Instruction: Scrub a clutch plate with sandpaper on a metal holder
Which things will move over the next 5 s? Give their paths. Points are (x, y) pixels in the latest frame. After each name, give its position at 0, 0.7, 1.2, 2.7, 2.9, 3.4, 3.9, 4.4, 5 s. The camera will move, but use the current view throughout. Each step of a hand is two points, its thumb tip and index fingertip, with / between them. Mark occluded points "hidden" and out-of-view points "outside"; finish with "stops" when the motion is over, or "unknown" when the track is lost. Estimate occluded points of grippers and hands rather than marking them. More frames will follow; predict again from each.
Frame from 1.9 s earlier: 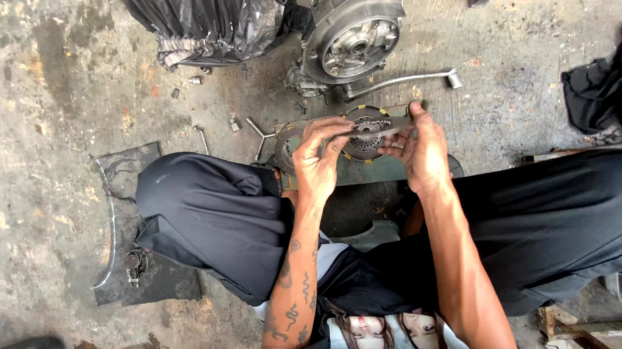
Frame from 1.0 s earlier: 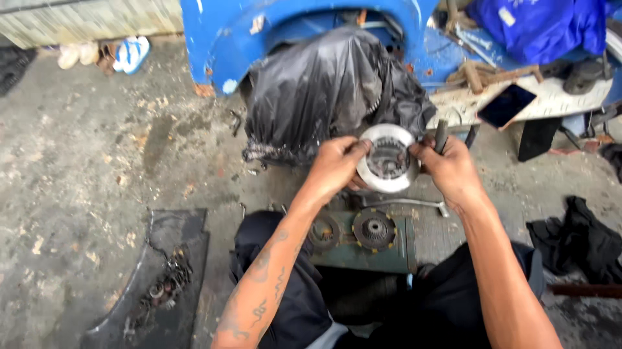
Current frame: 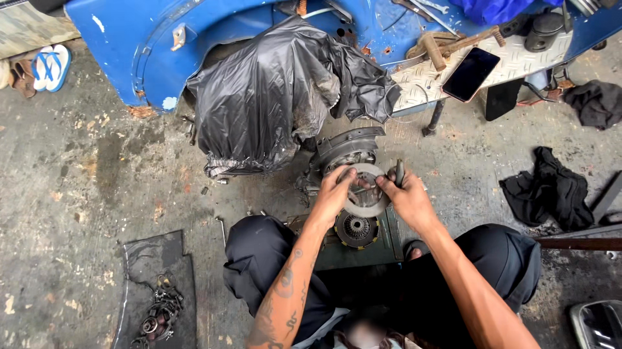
toothed steel clutch plate: (365, 190) (364, 185) (361, 184) (350, 171) (352, 172) (363, 175) (365, 184) (363, 188) (358, 173)
sandpaper-wrapped metal holder: (399, 173) (404, 171) (394, 174) (386, 164) (383, 167) (395, 168) (394, 174) (388, 176) (389, 171)
left hand: (354, 172)/(359, 171) (328, 159)/(381, 166) (335, 160)/(375, 165) (338, 161)/(347, 161) (335, 156)/(347, 161) (358, 166)/(357, 172) (355, 167)/(356, 181) (369, 175)/(363, 175) (357, 162)/(360, 164)
right hand: (376, 179)/(388, 186) (382, 169)/(395, 180) (376, 171)/(390, 178) (378, 161)/(374, 160) (371, 163)/(373, 177) (378, 163)/(380, 176) (380, 172)/(385, 182) (377, 173)/(386, 183) (374, 169)/(379, 183)

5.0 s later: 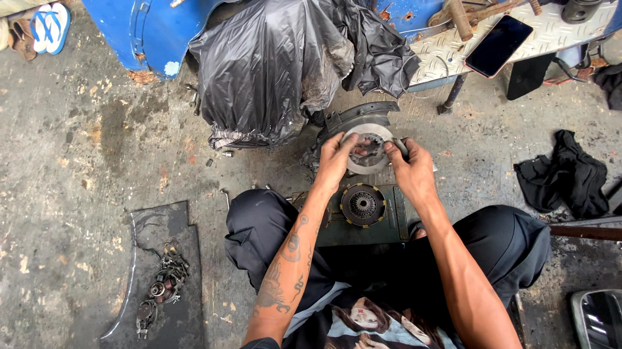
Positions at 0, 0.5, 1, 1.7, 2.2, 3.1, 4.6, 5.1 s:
toothed steel clutch plate: (367, 148) (369, 151) (379, 147) (364, 155) (363, 138) (376, 157) (377, 172) (380, 163)
sandpaper-wrapped metal holder: (400, 147) (402, 147) (413, 142) (398, 149) (397, 151) (403, 149) (410, 169) (414, 173)
left hand: (367, 136)/(370, 138) (353, 131)/(368, 153) (373, 149)/(378, 160) (362, 133)/(356, 143) (339, 123)/(351, 124) (385, 146)/(377, 145) (373, 156)/(378, 155) (355, 143)/(376, 143)
right hand: (385, 144)/(389, 159) (382, 141)/(385, 156) (403, 134)/(401, 151) (386, 143)/(393, 159) (383, 148)/(391, 163) (392, 145)/(402, 161) (399, 171)/(408, 179) (402, 171)/(411, 189)

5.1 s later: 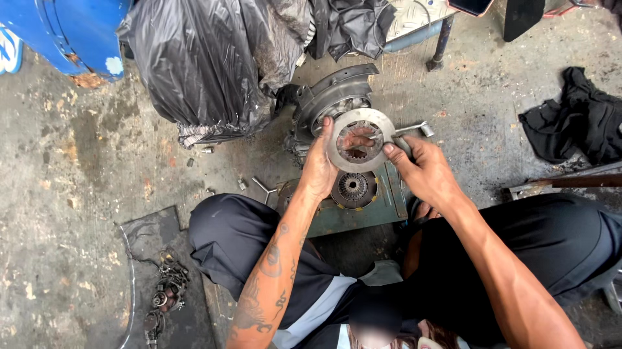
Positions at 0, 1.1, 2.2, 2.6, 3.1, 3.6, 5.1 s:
toothed steel clutch plate: (361, 141) (351, 126) (342, 131) (329, 146) (310, 138) (354, 141) (332, 157)
sandpaper-wrapped metal holder: (402, 145) (404, 145) (364, 145) (340, 156) (347, 140) (357, 134) (348, 162)
left hand: (327, 121)/(353, 118) (351, 137)/(358, 128) (342, 148)/(341, 138) (326, 161)/(327, 152) (309, 162)/(312, 149) (374, 181)/(347, 125) (360, 199)/(331, 119)
right hand: (387, 145)/(401, 165) (399, 150)/(402, 132) (366, 150)/(372, 155) (344, 161)/(349, 165) (347, 141)/(343, 151) (358, 139)/(358, 148) (352, 169)/(358, 172)

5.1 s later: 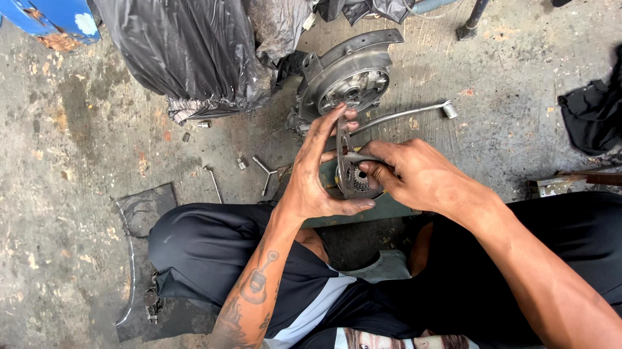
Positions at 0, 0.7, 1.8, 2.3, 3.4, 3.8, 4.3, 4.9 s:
toothed steel clutch plate: (343, 155) (328, 143) (358, 165) (343, 157) (355, 165) (349, 165) (346, 163) (356, 165)
sandpaper-wrapped metal holder: (362, 158) (368, 155) (363, 156) (362, 150) (356, 171) (358, 170) (366, 160) (355, 168)
left hand: (375, 210)/(345, 106) (363, 186)/(316, 96) (379, 217)/(361, 120) (376, 191)/(335, 111) (381, 202)/(356, 123) (380, 202)/(345, 119) (377, 199)/(342, 120) (381, 202)/(354, 122)
right hand: (366, 166)/(373, 171) (381, 162)/(384, 169) (359, 162)/(358, 167) (367, 161)/(367, 161) (372, 180)/(379, 184) (373, 176)/(374, 183) (368, 168)/(363, 164) (373, 176)/(380, 182)

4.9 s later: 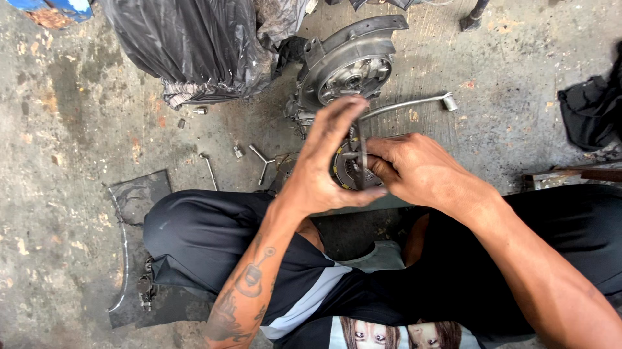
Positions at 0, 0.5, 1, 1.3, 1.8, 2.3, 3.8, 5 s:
toothed steel clutch plate: (361, 151) (360, 153) (349, 145) (353, 144) (362, 138) (352, 143) (364, 150) (362, 153)
sandpaper-wrapped metal holder: (358, 155) (356, 158) (375, 135) (375, 125) (372, 150) (370, 143) (359, 158) (363, 162)
left hand: (385, 190)/(361, 106) (385, 190)/(364, 109) (382, 182)/(351, 99) (383, 185)/(350, 99) (386, 190)/(357, 97) (379, 184)/(339, 93) (382, 198)/(357, 107) (378, 188)/(365, 108)
right hand: (376, 164)/(383, 171) (374, 166)/(382, 170) (376, 141)/(383, 158) (381, 135)/(370, 150) (378, 154)/(375, 175) (369, 151)/(367, 156) (384, 169)/(370, 170) (386, 173)/(378, 173)

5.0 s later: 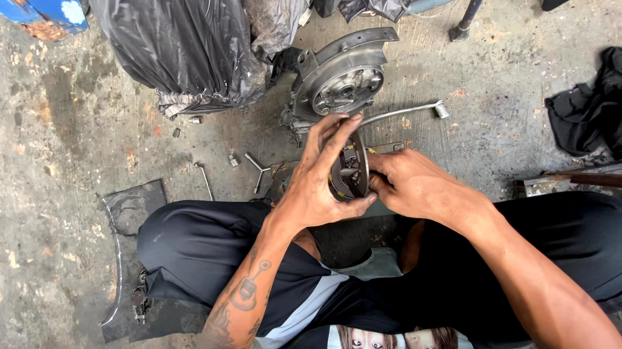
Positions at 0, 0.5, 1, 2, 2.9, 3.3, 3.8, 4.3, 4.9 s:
sandpaper-wrapped metal holder: (357, 171) (350, 170) (349, 170) (354, 168) (356, 158) (362, 160) (364, 157) (351, 169) (351, 169)
left hand: (372, 196)/(357, 119) (368, 193)/(348, 114) (369, 193)/(347, 113) (375, 191)/(362, 112) (389, 208)/(360, 122) (383, 214)/(354, 113) (378, 189)/(348, 109) (377, 188)/(348, 111) (372, 188)/(350, 110)
right hand: (380, 181)/(372, 181) (369, 178)/(370, 182) (367, 178)/(370, 181) (379, 178)/(372, 176) (361, 164)/(370, 179) (363, 168)/(360, 166) (361, 166)/(365, 167) (369, 177)/(373, 182) (370, 177)/(371, 183)

